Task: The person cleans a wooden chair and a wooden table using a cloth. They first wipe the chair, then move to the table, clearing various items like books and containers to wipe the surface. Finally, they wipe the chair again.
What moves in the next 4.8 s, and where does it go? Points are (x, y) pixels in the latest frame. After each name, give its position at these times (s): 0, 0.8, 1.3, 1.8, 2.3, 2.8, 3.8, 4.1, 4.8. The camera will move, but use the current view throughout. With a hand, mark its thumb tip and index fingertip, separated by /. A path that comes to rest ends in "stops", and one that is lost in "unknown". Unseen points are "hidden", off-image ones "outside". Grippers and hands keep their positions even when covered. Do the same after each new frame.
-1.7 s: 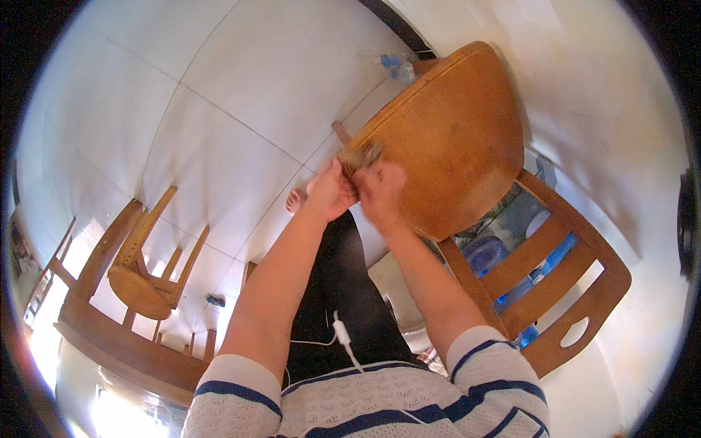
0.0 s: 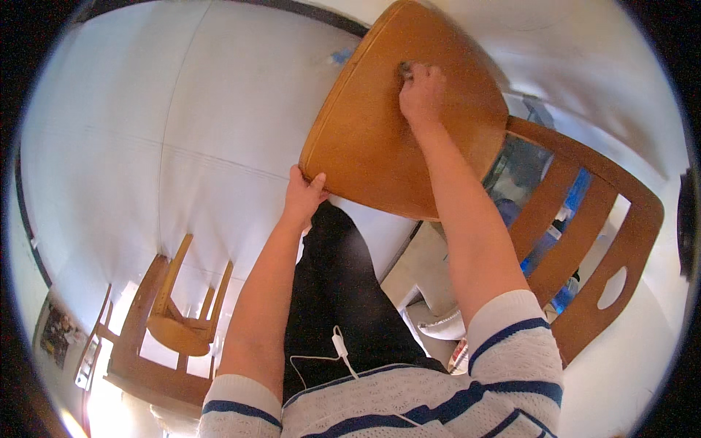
brown cleaning cloth: (406, 71) (383, 182) (413, 217) (312, 174) (283, 174) (189, 102) hidden hidden hidden
left hand: (322, 175)/(311, 171) (321, 173)/(312, 168) (311, 156)/(303, 142) (270, 151)/(275, 150) (156, 264)/(161, 252) (91, 294)/(96, 285) (67, 251)/(76, 247) (29, 251)/(35, 247) unknown
right hand: (406, 84)/(410, 73) (358, 194)/(365, 189) (420, 206)/(414, 202) (325, 175)/(303, 167) (282, 155)/(278, 143) (176, 83)/(182, 86) unknown

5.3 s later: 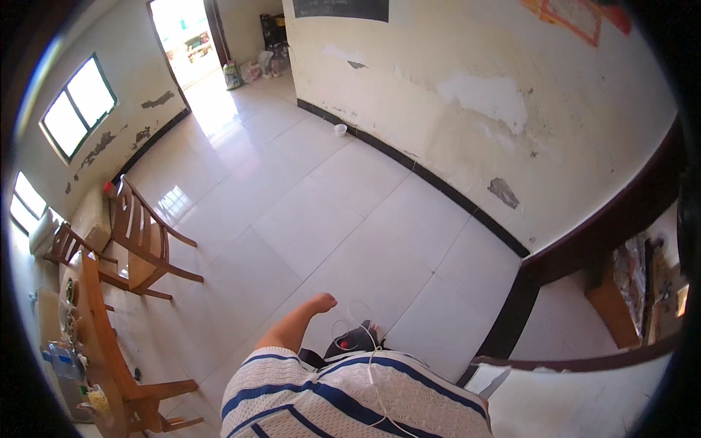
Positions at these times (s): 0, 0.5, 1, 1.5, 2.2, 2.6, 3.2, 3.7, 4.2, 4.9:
brown cleaning cloth: (466, 387) (489, 339) (519, 329) (526, 341) (544, 339) (575, 339) (608, 331) (627, 327) (632, 336) (631, 376)
left hand: (337, 303)/(335, 303) (360, 279)/(358, 278) (409, 266)/(401, 268) (444, 241)/(440, 244) (525, 251)/(521, 252) (554, 270)/(549, 270) (594, 294)/(590, 295) (595, 280)/(592, 281) (610, 283)/(608, 284) (629, 318)/(627, 319)
right hand: (471, 396)/(468, 400) (489, 345)/(489, 342) (521, 328)/(520, 329) (520, 345)/(520, 347) (540, 347)/(534, 351) (568, 346)/(564, 349) (601, 338)/(599, 339) (621, 331)/(619, 332) (625, 341)/(624, 341) (625, 383)/(624, 383)

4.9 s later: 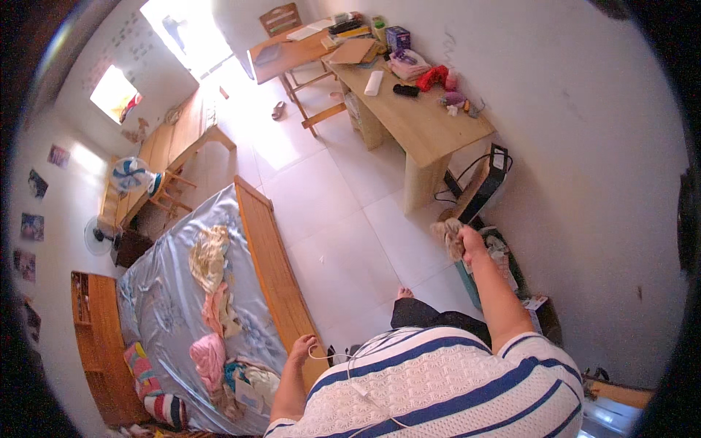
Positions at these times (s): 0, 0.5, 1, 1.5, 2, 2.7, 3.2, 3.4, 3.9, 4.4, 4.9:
brown cleaning cloth: (449, 237) (422, 121) (416, 112) stops
white rectangular case: (373, 83) (373, 83) (373, 83) (373, 91) (353, 47) stops
purple yarn ball: (453, 101) (453, 101) (453, 101) (453, 101) (453, 101) (449, 98) (441, 90) (398, 65) (363, 32) (373, 32) (376, 36)
red scarf: (433, 78) (433, 78) (433, 78) (433, 78) (433, 78) (433, 78) (433, 78) (433, 78) (437, 85) (370, 38) (369, 43)
left hand: (313, 336)/(315, 335) (284, 259)/(287, 261) (327, 123)/(331, 127) (373, 108)/(370, 110) (352, 54)/(352, 54) (358, 50)/(358, 42) (392, 82)/(398, 83) (398, 79)/(401, 84) (364, 42)/(361, 41) (368, 42)/(378, 51) (374, 46)/(377, 50)
right hand: (457, 232)/(456, 233) (435, 122)/(434, 123) (416, 122)/(415, 121) (369, 102)/(375, 101) (387, 92)/(388, 95) (443, 112)/(462, 109) (433, 102)/(450, 106) (392, 82)/(411, 74) (433, 96)/(447, 100) (373, 54)/(376, 49) (404, 103)/(408, 102)

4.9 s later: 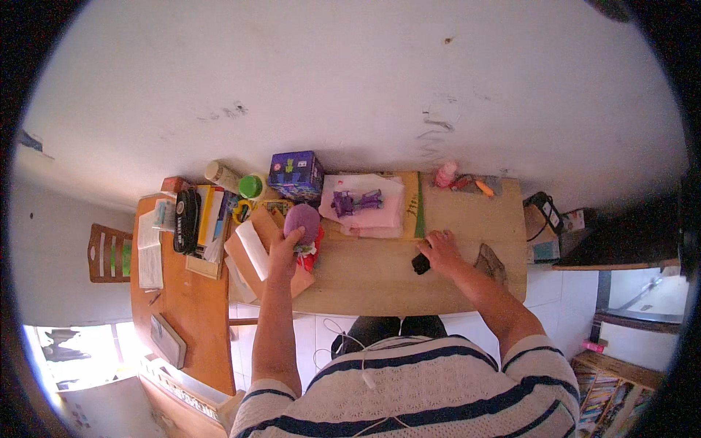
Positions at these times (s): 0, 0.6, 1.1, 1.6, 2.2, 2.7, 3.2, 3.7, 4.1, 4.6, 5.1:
purple yarn ball: (302, 223) (302, 220) (247, 264) (236, 296) (263, 277) (299, 219) (311, 216) stops
red scarf: (311, 247) (320, 241) (274, 269) (262, 296) (292, 283) (321, 241) (306, 245) stops
black pencil pouch: (424, 260) (382, 239) (305, 225) (308, 223) (351, 181) stops
small pink bottle: (446, 174) (446, 174) (446, 174) (446, 174) (446, 174) (446, 174) (446, 174) (446, 174) (439, 173) (442, 177) (377, 264)
small flat red box: (461, 182) (461, 182) (461, 182) (461, 182) (461, 182) (461, 182) (461, 182) (461, 182) (451, 186) (457, 190) (410, 249)
left hand: (302, 229)/(301, 221) (300, 224)/(302, 216) (247, 270)/(248, 256) (237, 303)/(240, 292) (259, 285)/(266, 276) (303, 228)/(296, 221) (312, 236)/(296, 223) (418, 209)/(408, 193) (442, 178)/(420, 168) (446, 179)/(431, 173) (387, 264)/(372, 260)
right hand: (426, 252)/(423, 244) (384, 239)/(387, 233) (307, 221)/(312, 215) (311, 215)/(318, 209) (354, 173)/(362, 173) (431, 215)/(428, 203) (474, 281)/(480, 265) (469, 189)/(467, 181) (454, 192)/(452, 186) (460, 194)/(459, 190) (419, 253)/(415, 245)

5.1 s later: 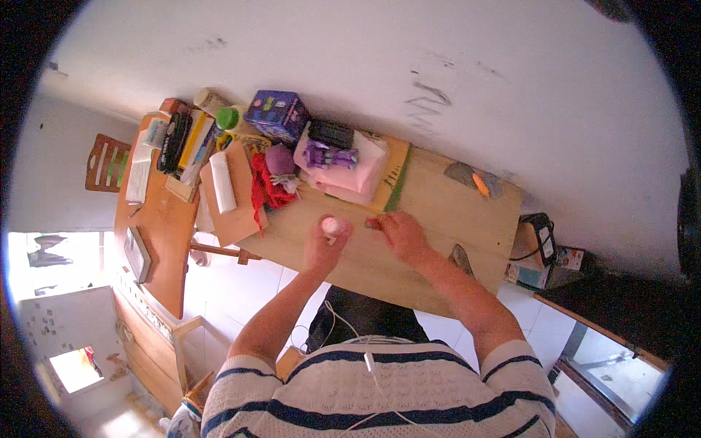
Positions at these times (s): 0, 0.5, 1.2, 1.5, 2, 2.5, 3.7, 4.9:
small pink bottle: (332, 229) (293, 217) stops
small flat red box: (375, 223) (324, 209) (331, 213) stops
small gray plastic piece: (494, 185) (494, 185) (494, 185) (493, 183) (437, 221) (329, 258) (304, 242) (304, 240)
orange carrot-shaped pen: (481, 184) (481, 184) (481, 184) (481, 184) (481, 184) (481, 184) (440, 205) (366, 249)
left hand: (346, 232)/(333, 223) (309, 216)/(296, 209) (293, 252)/(270, 233) (289, 261)/(269, 244) (344, 266)/(333, 240) (324, 263)/(323, 252) (303, 258)/(306, 249) (353, 227)/(372, 232)
right hand: (384, 231)/(382, 220) (333, 218)/(335, 213) (500, 192)/(504, 192) (491, 179)/(497, 181) (442, 222)/(446, 219) (341, 259)/(339, 247) (441, 214)/(446, 205) (457, 178)/(474, 171)

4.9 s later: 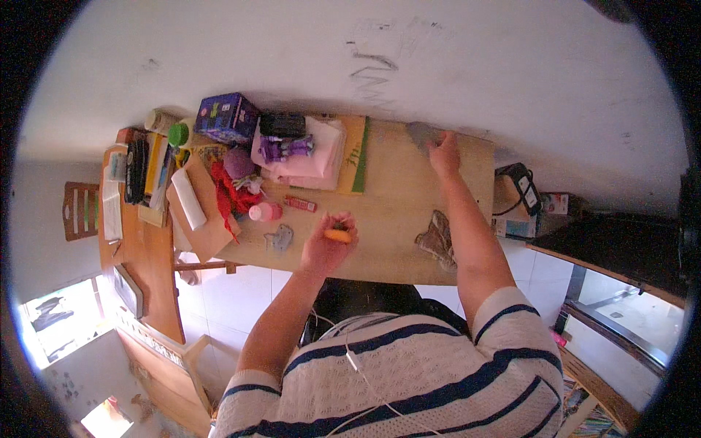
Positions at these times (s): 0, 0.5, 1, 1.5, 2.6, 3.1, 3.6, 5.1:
brown cleaning cloth: (436, 239) (436, 239) (436, 239) (436, 239) (436, 239) (464, 196) (434, 148) (381, 167)
orange carrot-shaped pen: (338, 234) (336, 229) (325, 238) (319, 243) (342, 218) (335, 252) (335, 234) (337, 233)
translucent gray protractor: (423, 136) (342, 217) (333, 226) (329, 233) (347, 200) (348, 240) (353, 244) (356, 245)
left hand: (321, 214)/(341, 215) (331, 210)/(337, 206) (324, 221)/(332, 215) (322, 227)/(327, 224) (333, 200)/(344, 198) (344, 229)/(344, 232) (354, 235)/(353, 239) (353, 233)/(350, 240)
right hand: (420, 143)/(436, 133) (414, 176)/(418, 173) (446, 157)/(451, 154) (381, 134)/(384, 128) (369, 233)/(365, 220) (460, 207)/(467, 195) (428, 149)/(436, 136) (372, 182)/(365, 167)

